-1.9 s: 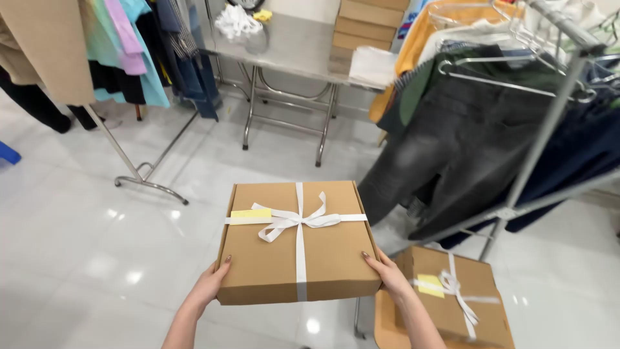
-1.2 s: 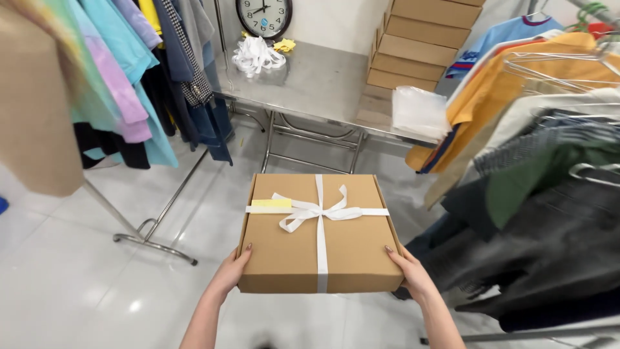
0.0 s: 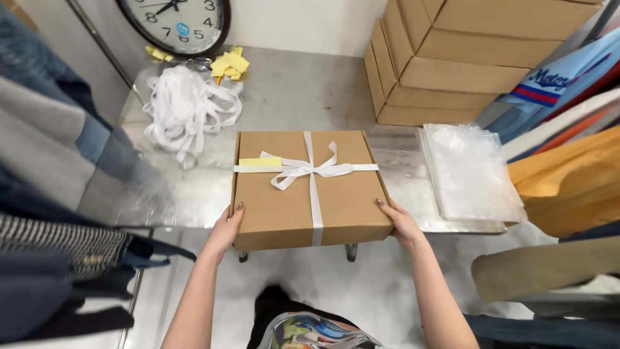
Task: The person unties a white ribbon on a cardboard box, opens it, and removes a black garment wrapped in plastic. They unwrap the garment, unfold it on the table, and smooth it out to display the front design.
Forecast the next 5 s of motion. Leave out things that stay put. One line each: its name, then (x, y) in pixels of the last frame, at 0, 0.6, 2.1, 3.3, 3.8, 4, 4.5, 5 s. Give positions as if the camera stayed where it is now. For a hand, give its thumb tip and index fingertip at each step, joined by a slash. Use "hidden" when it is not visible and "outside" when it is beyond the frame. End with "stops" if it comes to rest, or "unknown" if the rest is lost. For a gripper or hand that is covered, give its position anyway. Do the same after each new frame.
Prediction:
brown cardboard box with hinged lid: (312, 189) (304, 114) (301, 108) stops
white ribbon: (313, 170) (311, 112) (309, 108) (313, 119) (315, 110) (314, 107) (313, 111) (312, 113)
yellow paper note: (260, 164) (265, 94) (255, 66) (230, 48) stops
left hand: (253, 198)/(239, 204) (255, 117)/(244, 128) (239, 75)/(239, 74) (302, 116)/(302, 101) (301, 112)/(296, 98) (300, 110)/(295, 96) stops
right hand: (375, 199)/(382, 194) (353, 125)/(368, 130) (304, 110)/(314, 98) (322, 108)/(331, 115) (357, 62)/(355, 64) (376, 28)/(374, 31) (350, 34)/(357, 17) (305, 113)/(308, 112)

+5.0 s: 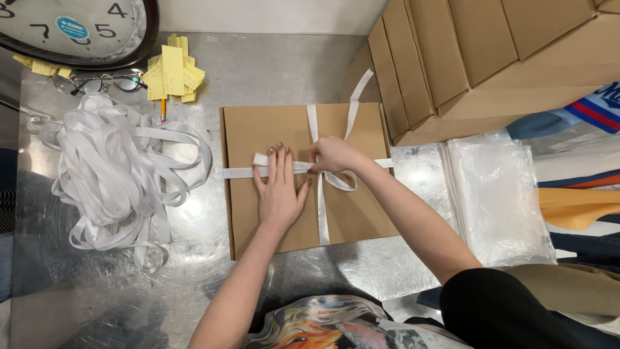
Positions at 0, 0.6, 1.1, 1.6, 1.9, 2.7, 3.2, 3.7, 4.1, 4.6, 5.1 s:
white ribbon: (321, 169) (320, 167) (324, 168) (324, 168) (328, 168) (335, 167) (335, 167) (330, 168) (323, 167) (300, 172) (297, 170)
left hand: (308, 182)/(289, 152) (306, 182)/(292, 159) (306, 180)/(301, 173) (310, 181)/(303, 171) (320, 179)/(318, 167) (331, 171)/(331, 170) (325, 171)/(324, 172) (323, 170)/(325, 173) (301, 165)/(309, 162) (127, 153)/(148, 142) (243, 193)/(208, 158)
right hand: (311, 172)/(314, 165) (310, 44)/(311, 45) (338, 167)/(339, 163) (324, 171)/(325, 173) (333, 171)/(329, 171) (339, 175)/(337, 183) (348, 174)/(353, 156) (338, 189)/(338, 186) (336, 180)/(337, 171) (325, 177)/(330, 164) (317, 174)/(325, 177)

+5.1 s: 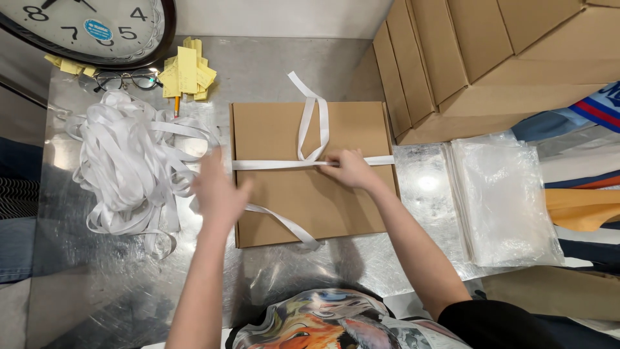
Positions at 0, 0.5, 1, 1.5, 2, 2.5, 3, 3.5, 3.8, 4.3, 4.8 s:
white ribbon: (300, 163) (313, 144) (337, 102) (357, 121) (367, 122) (376, 115) (390, 103) (357, 114) (367, 112) (320, 122) (352, 135)
left hand: (248, 182)/(217, 147) (281, 155)/(275, 167) (311, 107)/(313, 138) (365, 141)/(371, 122) (400, 129)/(399, 146) (384, 117)/(370, 149) (342, 66)/(342, 103) (270, 33)/(280, 82) (253, 33)/(261, 78) (142, 29)/(170, 74) (182, 34)/(204, 76)
right hand: (320, 168)/(328, 171) (349, 138)/(355, 149) (364, 112)/(367, 127) (372, 88)/(378, 111) (375, 93)/(368, 93) (386, 156)/(384, 151) (423, 81)/(418, 123) (435, 131)/(425, 152) (489, 80)/(468, 115) (424, 138)/(427, 162) outside/(517, 78)

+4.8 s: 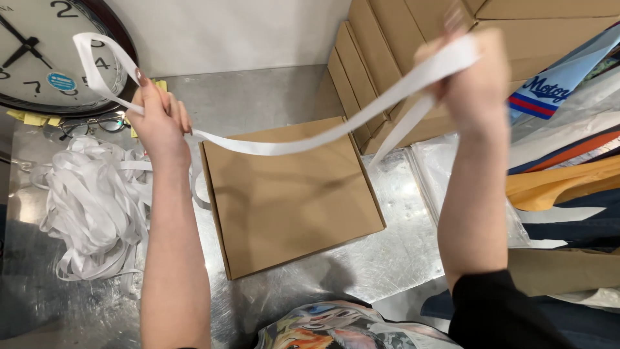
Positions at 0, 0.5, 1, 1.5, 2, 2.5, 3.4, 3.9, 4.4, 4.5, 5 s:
white ribbon: (300, 145) (272, 189) (288, 185) (289, 164) (284, 189) (291, 182) (284, 163) (282, 133) (272, 120) (276, 120) (198, 114)
left hand: (138, 75)/(163, 110) (152, 87)/(176, 120) (182, 93)/(199, 123) (195, 98)/(213, 127) (265, 116)/(266, 144) (289, 149)/(284, 173) (227, 197)/(228, 208) (207, 147)/(197, 179) (137, 125)/(112, 177) (142, 129)/(127, 177) outside
right hand: (449, 11)/(425, 82) (315, 159)/(309, 135) (378, 180)/(376, 161) (412, 102)/(405, 109) (317, 158)/(317, 122) (273, 125)/(262, 139) (343, 65)/(346, 105) (412, 48)/(401, 82) (478, 44)/(454, 79) (482, 50)/(462, 76) (489, 60)/(463, 90)

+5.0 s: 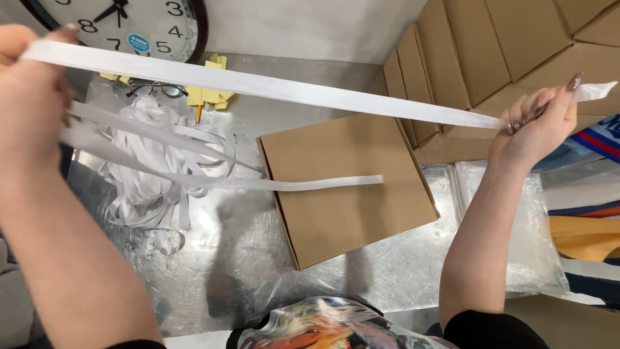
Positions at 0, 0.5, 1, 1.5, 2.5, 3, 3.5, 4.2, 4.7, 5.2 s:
white ribbon: (266, 89) (247, 94) (276, 139) (309, 132) (337, 142) (344, 161) (304, 173) (146, 149) (137, 135) hidden
left hand: (81, 41)/(67, 89) (32, 66)/(48, 82) (262, 73)/(269, 86) (278, 11)/(277, 27) (354, 188)/(344, 100) (330, 184)/(324, 194) (297, 147)/(294, 156) (158, 152)/(146, 155) (157, 135)/(110, 123) (282, 213)/(266, 202)
right hand: (580, 83)/(539, 111) (549, 100)/(520, 123) (367, 152)/(388, 103) (293, 163)/(305, 174) (321, 144)/(339, 151) (395, 107)/(401, 126) (325, 174)/(322, 176) (304, 185)/(300, 182) (335, 167)/(331, 162) (418, 194)/(434, 195)

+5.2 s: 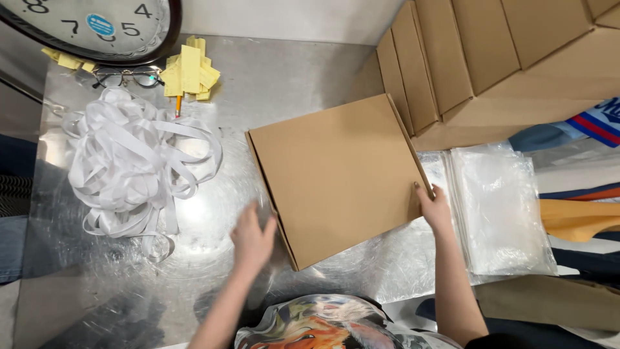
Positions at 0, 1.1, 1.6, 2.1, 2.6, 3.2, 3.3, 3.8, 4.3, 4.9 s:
brown cardboard box with hinged lid: (339, 177) (310, 134) (318, 145) (337, 141) (327, 115) (308, 120) stops
black garment in clear plastic bag: hidden hidden hidden hidden (308, 110) (296, 105) (293, 107) (294, 110) (319, 129) (464, 202)
left hand: (275, 214)/(257, 202) (242, 177)/(228, 178) (254, 184)/(236, 205) (228, 117)/(240, 149) (247, 14)/outside (268, 111)/(248, 103) (272, 118)/(243, 113) (266, 117)/(241, 122) (284, 135)/(267, 135) (437, 185)/(430, 167)
right hand: (413, 185)/(429, 185) (379, 171)/(385, 175) (384, 170)/(401, 178) (497, 108)/(453, 108) (402, 32)/(443, 8) (337, 108)/(357, 99) (334, 110)/(357, 105) (328, 109)/(339, 116) (354, 128)/(359, 126) (479, 246)/(485, 246)

